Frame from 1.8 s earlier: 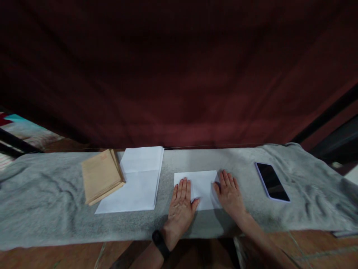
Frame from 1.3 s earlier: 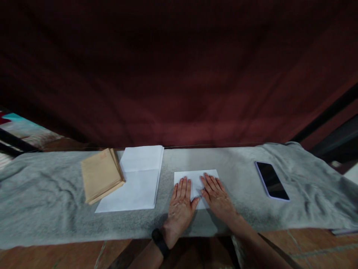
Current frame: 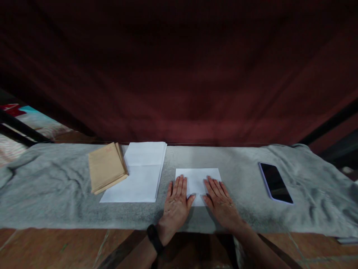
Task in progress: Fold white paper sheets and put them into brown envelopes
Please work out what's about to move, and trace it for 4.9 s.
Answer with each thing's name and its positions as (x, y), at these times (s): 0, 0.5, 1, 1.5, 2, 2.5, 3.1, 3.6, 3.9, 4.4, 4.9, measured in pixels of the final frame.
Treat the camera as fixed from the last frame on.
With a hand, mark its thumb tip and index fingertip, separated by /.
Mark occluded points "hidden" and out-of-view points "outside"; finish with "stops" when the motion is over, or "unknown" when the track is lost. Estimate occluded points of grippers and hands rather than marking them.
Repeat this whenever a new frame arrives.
folded white paper sheet: (199, 187) (199, 187) (199, 187) (199, 187) (199, 187) (200, 186) (210, 176) (198, 185) stops
left hand: (192, 196)/(187, 179) (200, 191)/(198, 177) (201, 188)/(199, 175) (197, 187)/(191, 173) (189, 188)/(187, 176) unknown
right hand: (205, 197)/(205, 182) (206, 197)/(205, 183) (208, 197)/(205, 183) (217, 193)/(220, 178) (198, 196)/(199, 182) (189, 208)/(195, 184) (225, 178)/(217, 172) (223, 187)/(222, 174) (221, 186)/(220, 176) (203, 188)/(203, 175) (213, 188)/(218, 175)

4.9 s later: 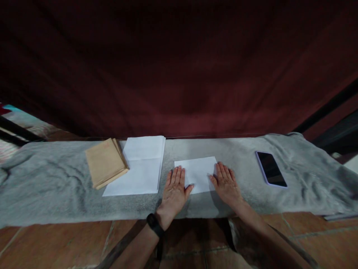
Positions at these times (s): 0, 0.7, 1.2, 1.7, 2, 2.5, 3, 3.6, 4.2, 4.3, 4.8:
left hand: (191, 186)/(186, 170) (195, 187)/(198, 176) (195, 177)/(191, 166) (188, 178)/(184, 165) (199, 190)/(198, 174) (197, 191)/(197, 176) (198, 191)/(197, 176) (198, 190)/(197, 175) (187, 184)/(183, 171) (188, 182)/(184, 170) (193, 181)/(192, 168)
right hand: (212, 178)/(217, 165) (201, 178)/(199, 166) (201, 174)/(200, 164) (212, 173)/(215, 163) (215, 175)/(213, 166) (220, 176)/(218, 171) (220, 177)/(218, 172) (204, 183)/(203, 170) (208, 182)/(211, 169) (208, 181)/(211, 168) (200, 179)/(200, 168)

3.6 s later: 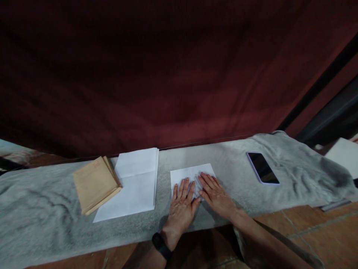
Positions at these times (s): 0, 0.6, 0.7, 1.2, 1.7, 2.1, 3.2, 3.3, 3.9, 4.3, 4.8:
left hand: (196, 199)/(194, 183) (184, 194)/(179, 181) (185, 192)/(180, 180) (191, 191)/(189, 177) (174, 183)/(172, 173) (175, 184)/(169, 175) unknown
right hand: (202, 191)/(199, 178) (206, 189)/(208, 175) (206, 188)/(207, 174) (197, 188)/(196, 176) (198, 187)/(197, 174) (193, 196)/(192, 179) (216, 177)/(217, 170) (216, 180)/(215, 170) (217, 185)/(212, 179) (199, 184)/(193, 179) (194, 179)/(191, 172)

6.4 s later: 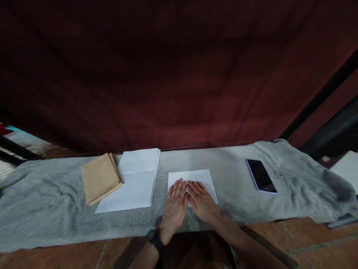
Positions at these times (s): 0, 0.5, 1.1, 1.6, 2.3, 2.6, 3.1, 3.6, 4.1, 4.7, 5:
left hand: (184, 196)/(186, 183) (193, 185)/(191, 177) (189, 189)/(190, 177) (194, 190)/(192, 178) (192, 191)/(192, 178) (193, 191)/(192, 178) (194, 191)/(192, 178) (183, 190)/(179, 178) (184, 190)/(179, 178) (191, 192)/(188, 178) (190, 192)/(188, 178)
right hand: (190, 197)/(186, 186) (191, 204)/(186, 192) (192, 188)/(191, 178) (199, 186)/(197, 176) (193, 191)/(191, 179) (196, 191)/(194, 180) (199, 190)/(198, 178) (201, 188)/(202, 176) (199, 188)/(199, 175) (200, 189)/(199, 178) (197, 187)/(197, 175)

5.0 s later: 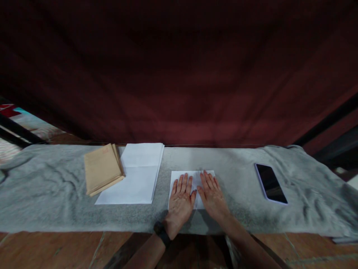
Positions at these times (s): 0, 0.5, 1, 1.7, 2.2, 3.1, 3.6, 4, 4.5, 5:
left hand: (192, 192)/(192, 178) (188, 192)/(187, 178) (187, 192)/(185, 177) (196, 195)/(195, 181) (193, 194)/(195, 180) (193, 191)/(190, 177) (190, 190)/(190, 177) (188, 190)/(184, 177) (187, 190)/(182, 177) (192, 193)/(190, 179)
right hand: (200, 188)/(201, 176) (197, 194)/(194, 182) (201, 193)/(202, 180) (203, 192)/(203, 180) (197, 192)/(195, 180) (202, 191)/(205, 177) (198, 193)/(196, 180) (199, 193)/(198, 180) (201, 192)/(201, 179) (199, 194)/(198, 181)

